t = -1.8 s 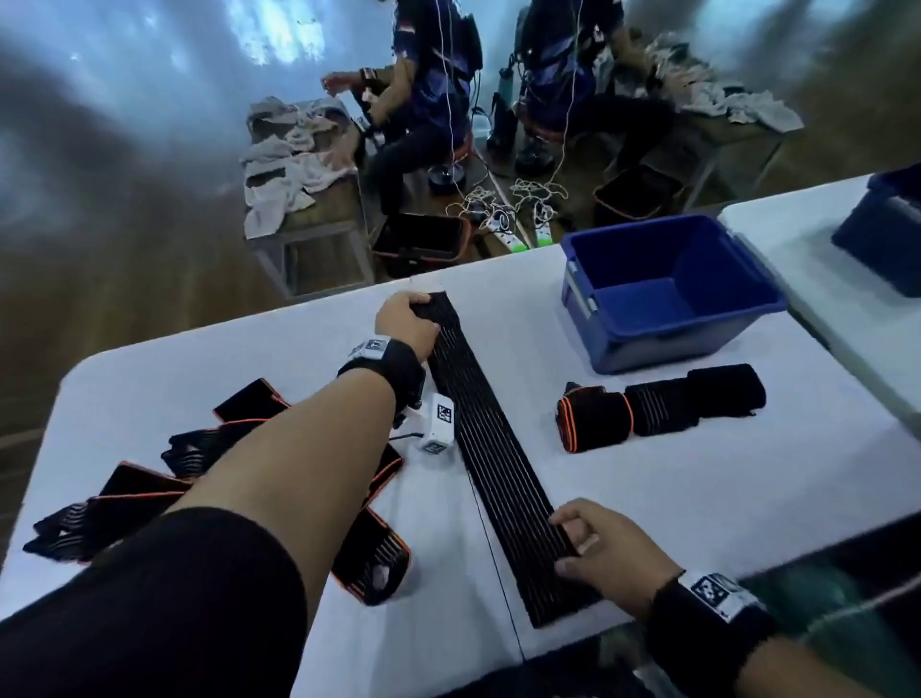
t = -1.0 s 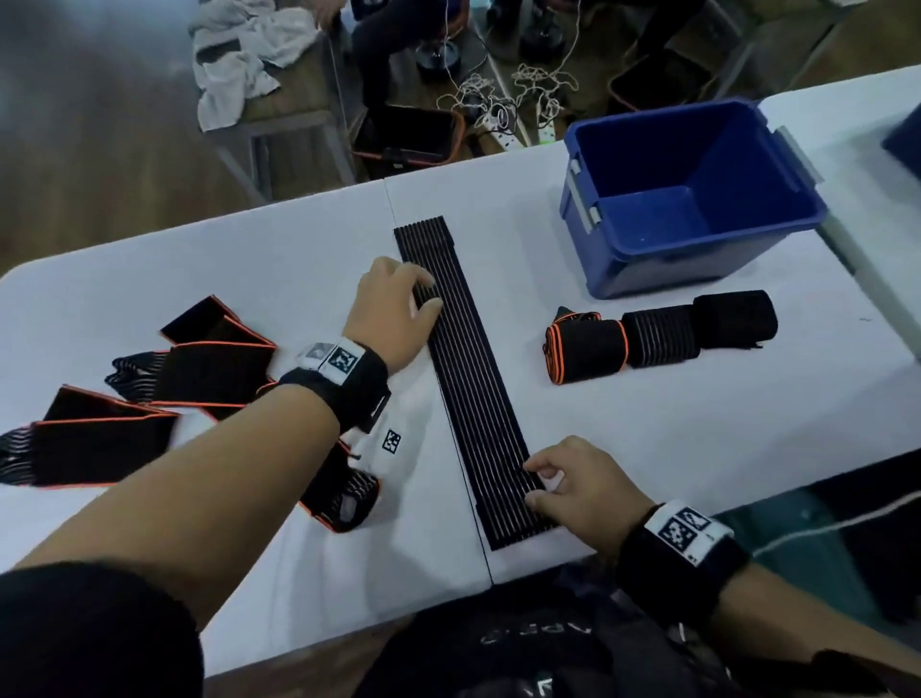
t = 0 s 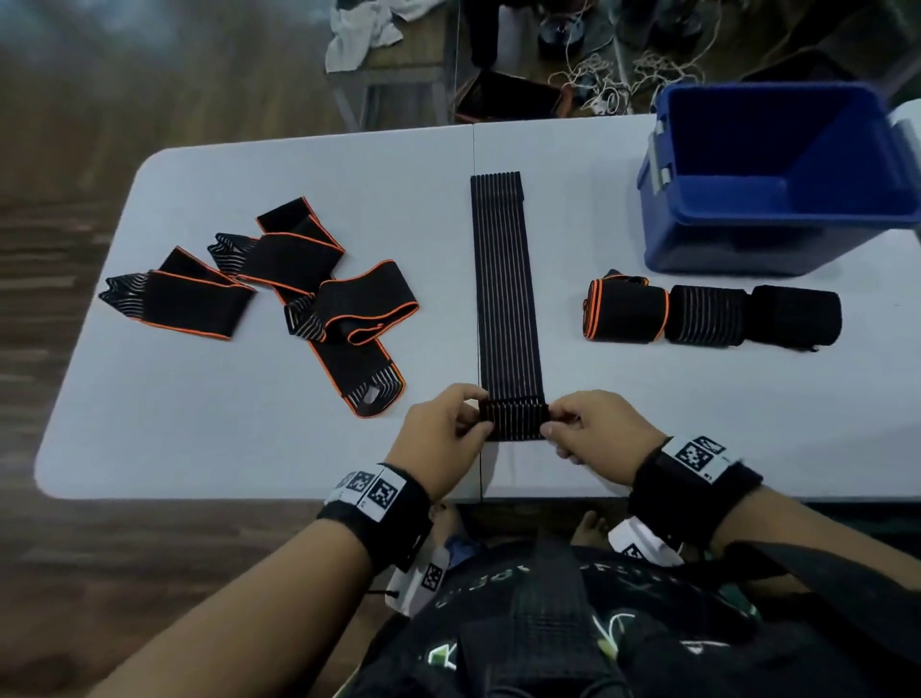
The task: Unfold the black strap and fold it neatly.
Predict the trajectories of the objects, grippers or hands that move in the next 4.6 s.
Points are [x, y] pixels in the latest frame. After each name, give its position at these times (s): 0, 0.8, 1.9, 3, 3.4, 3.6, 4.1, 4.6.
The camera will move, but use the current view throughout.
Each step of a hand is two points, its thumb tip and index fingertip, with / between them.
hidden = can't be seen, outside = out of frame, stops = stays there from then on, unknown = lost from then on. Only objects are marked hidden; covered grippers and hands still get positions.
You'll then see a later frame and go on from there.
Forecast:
black strap with white stripes: [508, 305] [509, 312] [509, 318] [514, 322] [513, 322] [516, 331] stops
left hand: [486, 424]/[488, 399] [508, 441]/[493, 408] [482, 395]/[476, 385] [490, 413]/[494, 390] [493, 386]/[483, 413] [496, 387]/[483, 418] [501, 392]/[501, 398] [501, 413]/[504, 370]
right hand: [547, 425]/[549, 435] [538, 415]/[544, 397] [542, 390]/[553, 422] [546, 420]/[544, 396] [548, 373]/[564, 413] [544, 374]/[567, 415] [544, 388]/[555, 382] [545, 413]/[540, 384]

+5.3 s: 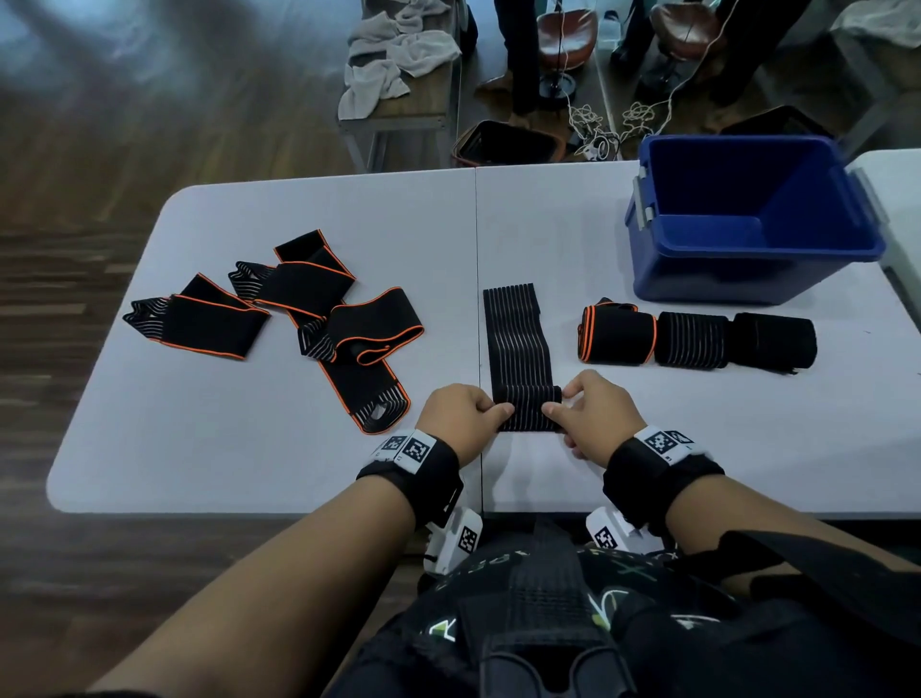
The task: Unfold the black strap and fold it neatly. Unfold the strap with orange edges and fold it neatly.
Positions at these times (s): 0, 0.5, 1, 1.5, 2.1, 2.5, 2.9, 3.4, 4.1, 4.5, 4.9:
black strap with white stripes: [520, 363] [520, 363] [523, 357] [528, 367] [522, 376] [523, 369] [519, 371] [509, 373] [584, 424] [723, 428] [747, 412]
left hand: [509, 400]/[491, 422] [509, 405]/[501, 391] [493, 400]/[504, 375] [498, 383]/[499, 400] [509, 391]/[504, 376] [499, 403]/[504, 369] [495, 371]/[492, 399] [484, 372]/[471, 338] [571, 389]/[558, 393] [624, 354]/[629, 315] [606, 343]/[617, 307]
right hand: [546, 401]/[565, 400] [545, 403]/[548, 381] [544, 401]/[542, 383] [546, 385]/[568, 418] [546, 401]/[551, 377] [551, 393]/[550, 385] [551, 368]/[560, 397] [538, 357]/[556, 388] [603, 416]/[615, 381] [769, 426]/[794, 401] [807, 407]/[834, 386]

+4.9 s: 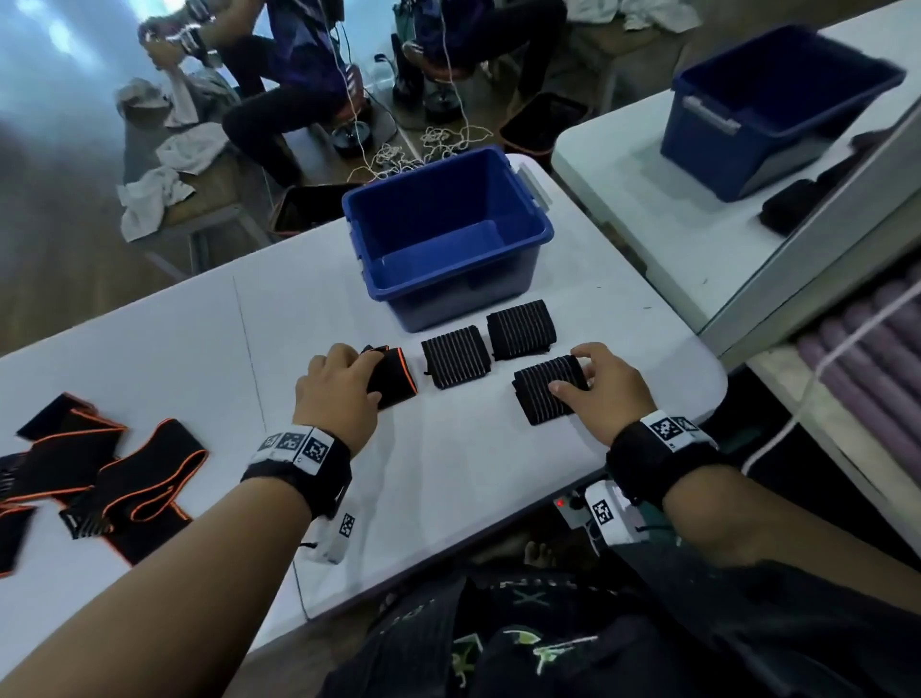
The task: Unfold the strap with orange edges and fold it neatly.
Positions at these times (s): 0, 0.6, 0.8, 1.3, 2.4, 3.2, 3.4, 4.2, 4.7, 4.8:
black strap with orange edges: [63, 458] [63, 458] [63, 458] [63, 458] [113, 486] outside outside outside outside outside
black strap with orange edges: [147, 537] [147, 537] [147, 537] [150, 550] [73, 566] outside outside outside outside outside
left hand: [375, 394]/[375, 356] [294, 453]/[276, 430] [212, 531]/[190, 515] [152, 573]/[156, 558] outside/[5, 548] outside outside outside outside outside
right hand: [554, 381]/[573, 352] [442, 376]/[448, 356] [336, 449]/[338, 429] [202, 534]/[194, 507] [127, 523]/[99, 532] outside outside outside outside outside

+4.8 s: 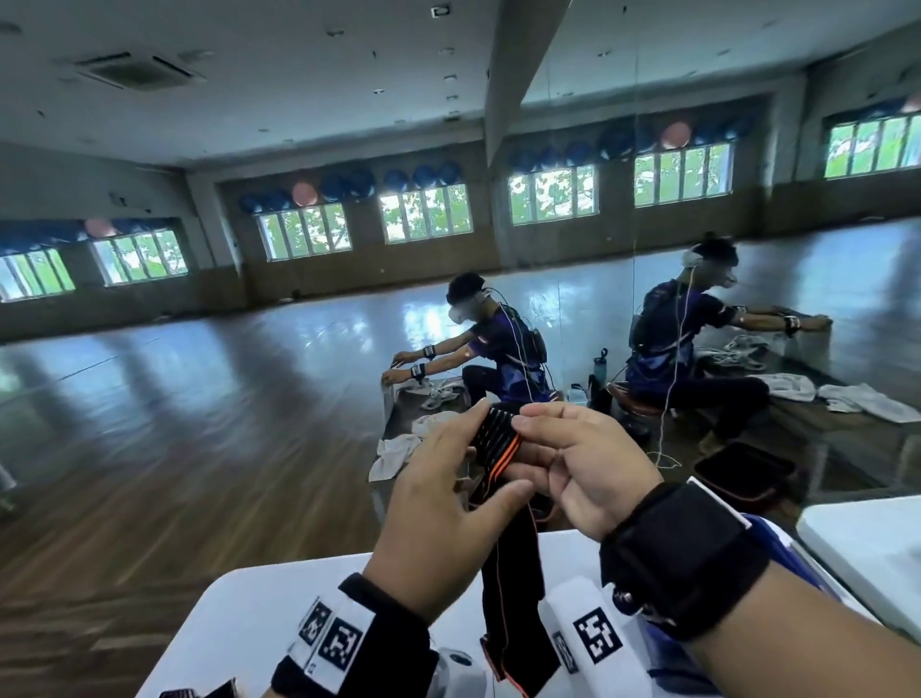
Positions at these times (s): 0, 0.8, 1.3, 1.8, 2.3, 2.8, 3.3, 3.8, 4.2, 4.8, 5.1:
black strap with orange edges: [504, 561] [537, 604] [564, 638] [533, 664] outside outside outside stops
black strap with orange edges: [521, 576] [542, 609] [568, 643] [533, 668] outside outside outside stops
left hand: [523, 483]/[494, 404] [503, 484]/[524, 475] [541, 580]/[540, 512] [497, 579]/[502, 517] [481, 682]/[496, 647] [482, 678]/[485, 665] outside outside outside outside outside
right hand: [513, 421]/[517, 412] [546, 553]/[538, 500] [559, 539]/[560, 490] outside outside outside outside outside outside outside outside

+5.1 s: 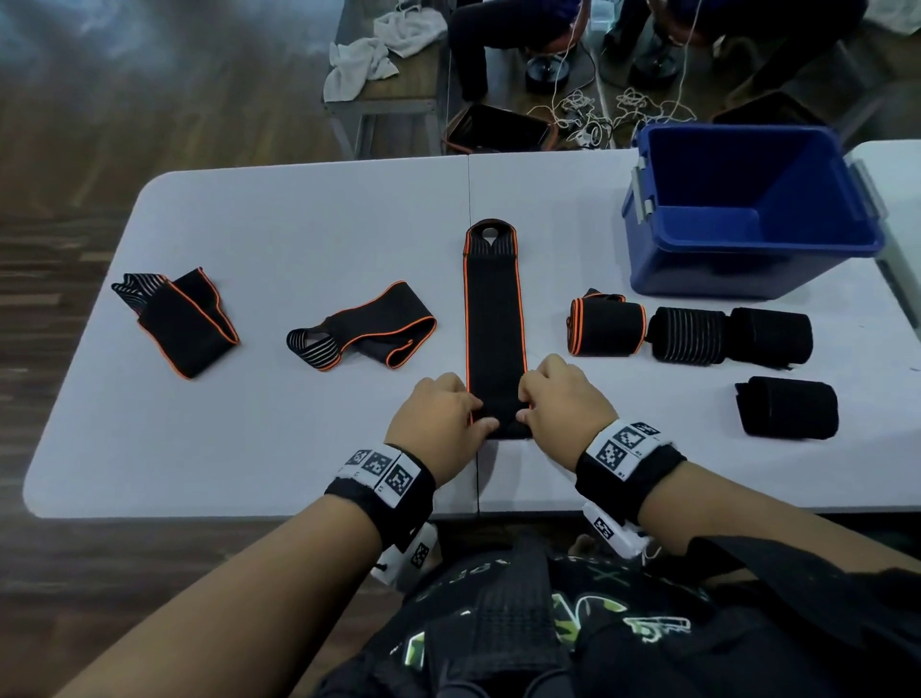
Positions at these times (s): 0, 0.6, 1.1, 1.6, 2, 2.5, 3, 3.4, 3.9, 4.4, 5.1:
black strap with orange edges: [495, 331] [495, 326] [503, 332] [504, 333] [503, 329] [502, 349] [501, 355] [502, 362] [506, 351] [508, 366] [520, 393]
black strap with orange edges: [497, 334] [496, 329] [504, 335] [505, 336] [505, 332] [503, 352] [502, 358] [504, 365] [507, 354] [509, 369] [522, 394]
left hand: [494, 418]/[480, 409] [478, 419]/[483, 393] [475, 390]/[462, 385] [479, 389]/[480, 391] [479, 404]/[479, 372] [489, 386]/[476, 420] [492, 395]/[475, 385] [467, 401]/[482, 385] [479, 388]/[484, 381] [475, 371]/[468, 408] [488, 391]/[493, 375]
right hand: [518, 408]/[525, 399] [522, 422]/[522, 411] [522, 392]/[537, 383] [526, 392]/[527, 388] [524, 406]/[526, 376] [535, 382]/[546, 415] [532, 386]/[546, 370] [545, 413]/[531, 377] [534, 384]/[536, 403] [533, 361]/[547, 407] [542, 389]/[556, 389]

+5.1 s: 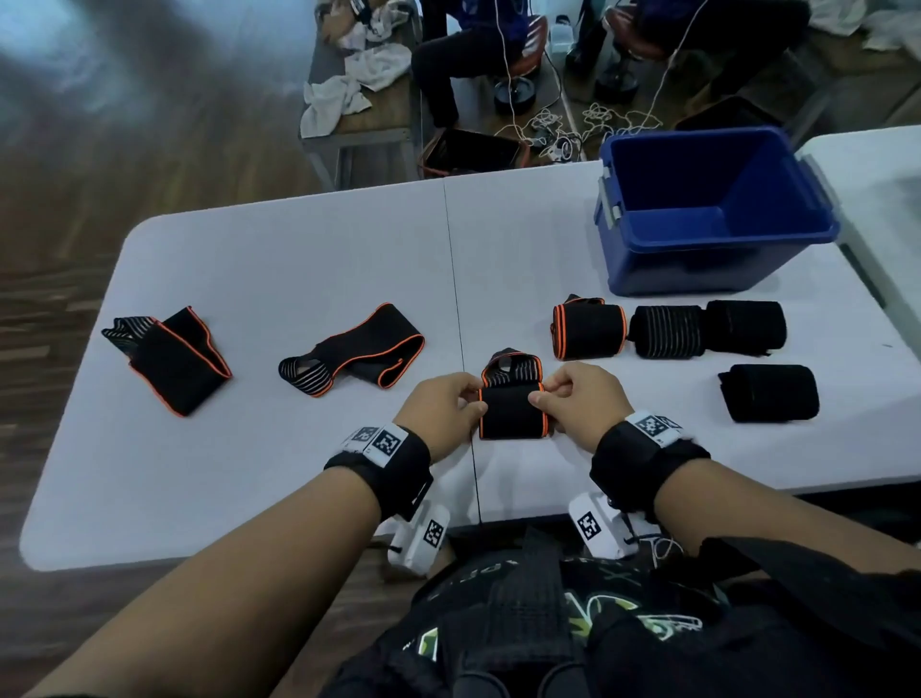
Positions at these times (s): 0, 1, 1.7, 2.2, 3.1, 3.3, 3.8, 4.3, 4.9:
black strap with orange edges: [512, 402] [667, 411] [678, 391] [678, 391] [678, 391] [678, 391] hidden hidden hidden
black strap with orange edges: [514, 403] [668, 414] [678, 391] [678, 391] [678, 391] [678, 391] hidden hidden hidden
black strap with orange edges: [176, 360] [176, 360] [176, 360] [176, 360] [197, 361] [200, 371] [117, 350] [87, 249] [177, 186]
black strap with orange edges: [360, 351] [360, 351] [360, 351] [360, 351] [364, 344] [366, 343] [336, 343] [258, 272] [318, 239]
left hand: [479, 402]/[483, 386] [656, 406]/[649, 392] [447, 406]/[445, 407] [201, 426]/[203, 427] [129, 342]/[110, 326] [123, 351]/[129, 344] [63, 296]/[58, 278] [20, 163]/outside [114, 23]/outside
right hand: [531, 395]/[545, 394] [729, 434]/[736, 420] [536, 383]/[538, 375] [388, 395]/[392, 391] [289, 400]/[287, 381] [290, 395]/[281, 371] [272, 352]/[259, 354] [185, 167]/[138, 115] [196, 70]/[165, 26]

